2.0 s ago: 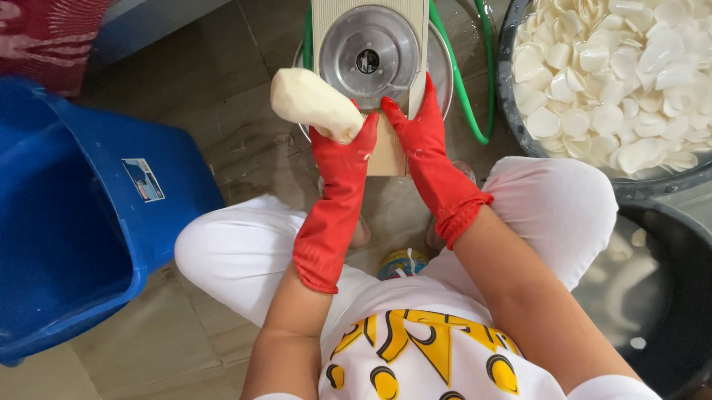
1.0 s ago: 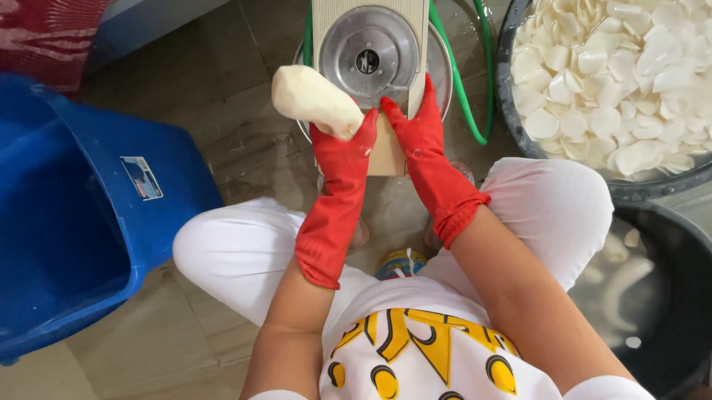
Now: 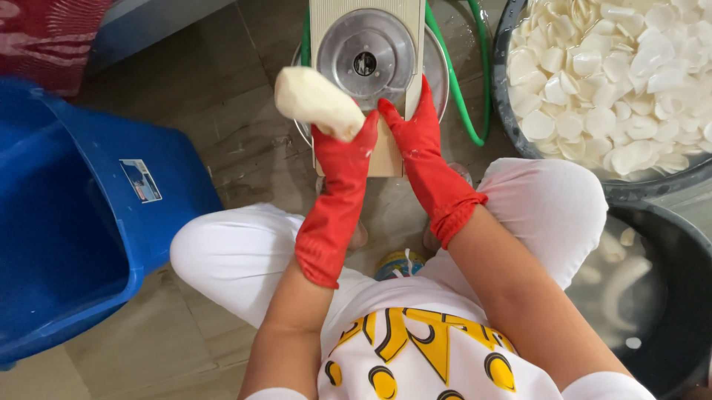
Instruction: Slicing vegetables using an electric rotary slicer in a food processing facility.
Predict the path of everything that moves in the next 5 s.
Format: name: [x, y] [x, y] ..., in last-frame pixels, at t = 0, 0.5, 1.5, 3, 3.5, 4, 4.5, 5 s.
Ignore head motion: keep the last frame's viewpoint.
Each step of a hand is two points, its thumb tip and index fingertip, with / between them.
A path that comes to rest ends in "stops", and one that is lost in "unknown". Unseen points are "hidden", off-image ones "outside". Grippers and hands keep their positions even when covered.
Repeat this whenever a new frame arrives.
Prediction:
peeled white cassava root: [322, 103] [321, 100] [321, 84] [311, 50] [312, 40] [310, 46] [322, 39] [320, 45]
left hand: [369, 115]/[324, 113] [370, 115]/[328, 118] [375, 103]/[330, 87] [373, 68]/[318, 59] [374, 68]/[317, 53] [363, 68]/[322, 62] [377, 67]/[331, 60] [376, 72]/[325, 63]

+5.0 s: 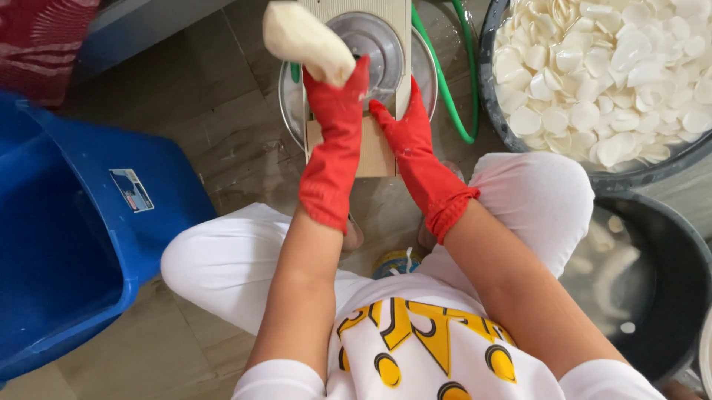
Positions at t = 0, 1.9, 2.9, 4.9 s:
peeled white cassava root: [311, 44] [313, 113] [328, 105] [329, 73]
left hand: [367, 71]/[317, 63] [374, 129]/[326, 110] [375, 114]/[342, 103] [376, 97]/[335, 84]

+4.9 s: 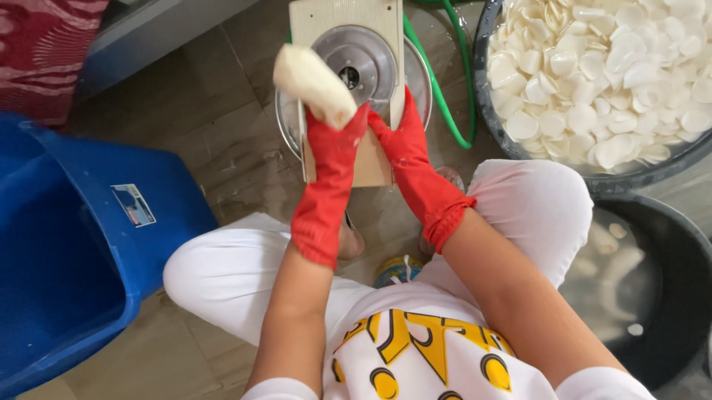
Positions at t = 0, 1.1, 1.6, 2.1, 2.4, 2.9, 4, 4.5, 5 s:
peeled white cassava root: [317, 86] [323, 67] [328, 63] [329, 103] [314, 41] [312, 45] [313, 49] [311, 71] [319, 94]
left hand: [365, 106]/[324, 96] [368, 84]/[316, 65] [369, 85]/[321, 63] [376, 112]/[330, 97] [358, 64]/[315, 51] [353, 65]/[311, 56] [355, 64]/[307, 57] [352, 76]/[305, 69] [357, 101]/[312, 90]

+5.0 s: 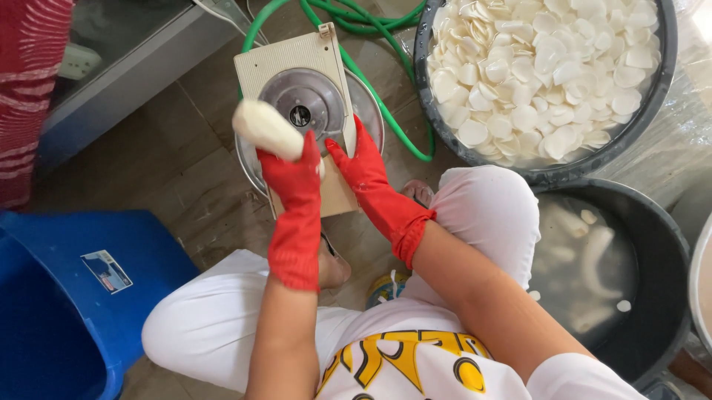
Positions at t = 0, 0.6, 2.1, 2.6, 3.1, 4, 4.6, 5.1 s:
peeled white cassava root: [275, 134] [280, 137] [330, 105] hidden hidden [326, 102] [329, 126] [327, 123]
left hand: [313, 135]/[268, 132] [319, 140]/[279, 135] [366, 125]/[338, 106] unknown

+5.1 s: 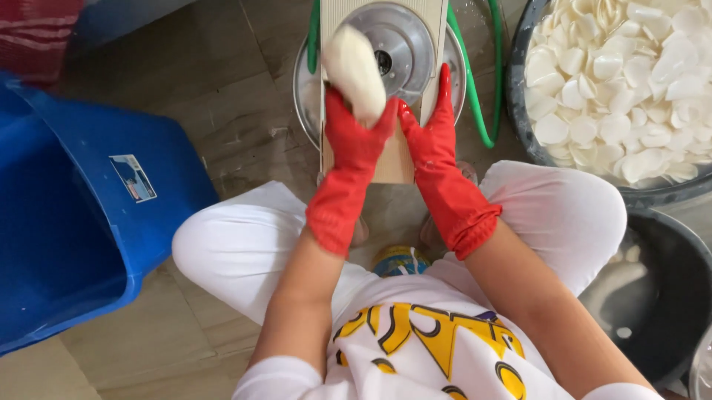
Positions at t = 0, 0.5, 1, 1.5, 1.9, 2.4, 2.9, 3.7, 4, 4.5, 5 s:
peeled white cassava root: [356, 76] [358, 86] [359, 90] [359, 96] [359, 71] [346, 49] [354, 31] [360, 85] [359, 25] [358, 18] [364, 21]
left hand: [393, 105]/[347, 80] [398, 110]/[350, 86] [398, 113]/[352, 91] [398, 114]/[351, 93] [398, 94]/[351, 75] [394, 76]/[343, 57] [396, 56]/[346, 37] [398, 108]/[352, 86] [399, 57]/[351, 35] [399, 50]/[351, 27] [404, 56]/[355, 32]

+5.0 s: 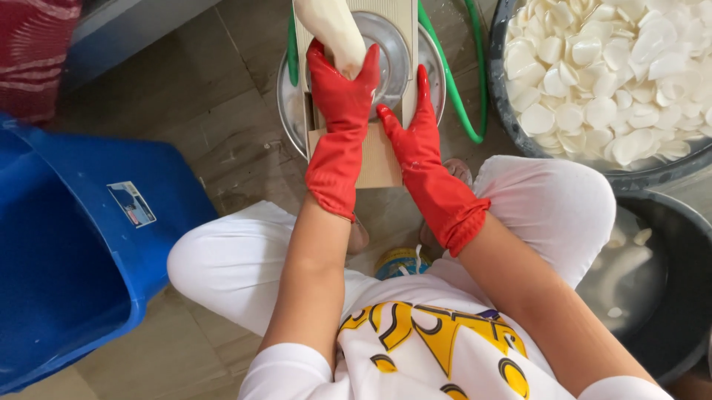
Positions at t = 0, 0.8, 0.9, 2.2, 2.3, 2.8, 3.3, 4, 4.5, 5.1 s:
peeled white cassava root: [334, 29] [319, 56] [316, 83] [351, 161] [343, 167] [338, 156] [339, 154] [341, 136] [342, 132] [343, 105]
left hand: [376, 59]/[327, 40] [355, 64]/[313, 48] [346, 75]/[310, 57] [362, 191]/[351, 156] [357, 198]/[346, 163] [352, 181]/[340, 147] [352, 180]/[340, 146] [353, 165]/[341, 132] [355, 161]/[343, 127] [356, 138]/[340, 104]
right hand: [380, 113]/[422, 69] [364, 126]/[382, 78] [359, 133]/[366, 86] [382, 95]/[423, 61] [383, 98]/[423, 64] [378, 103]/[416, 68] [380, 102]/[418, 67] [379, 100]/[417, 64] [379, 99]/[417, 63] [375, 104]/[416, 64]

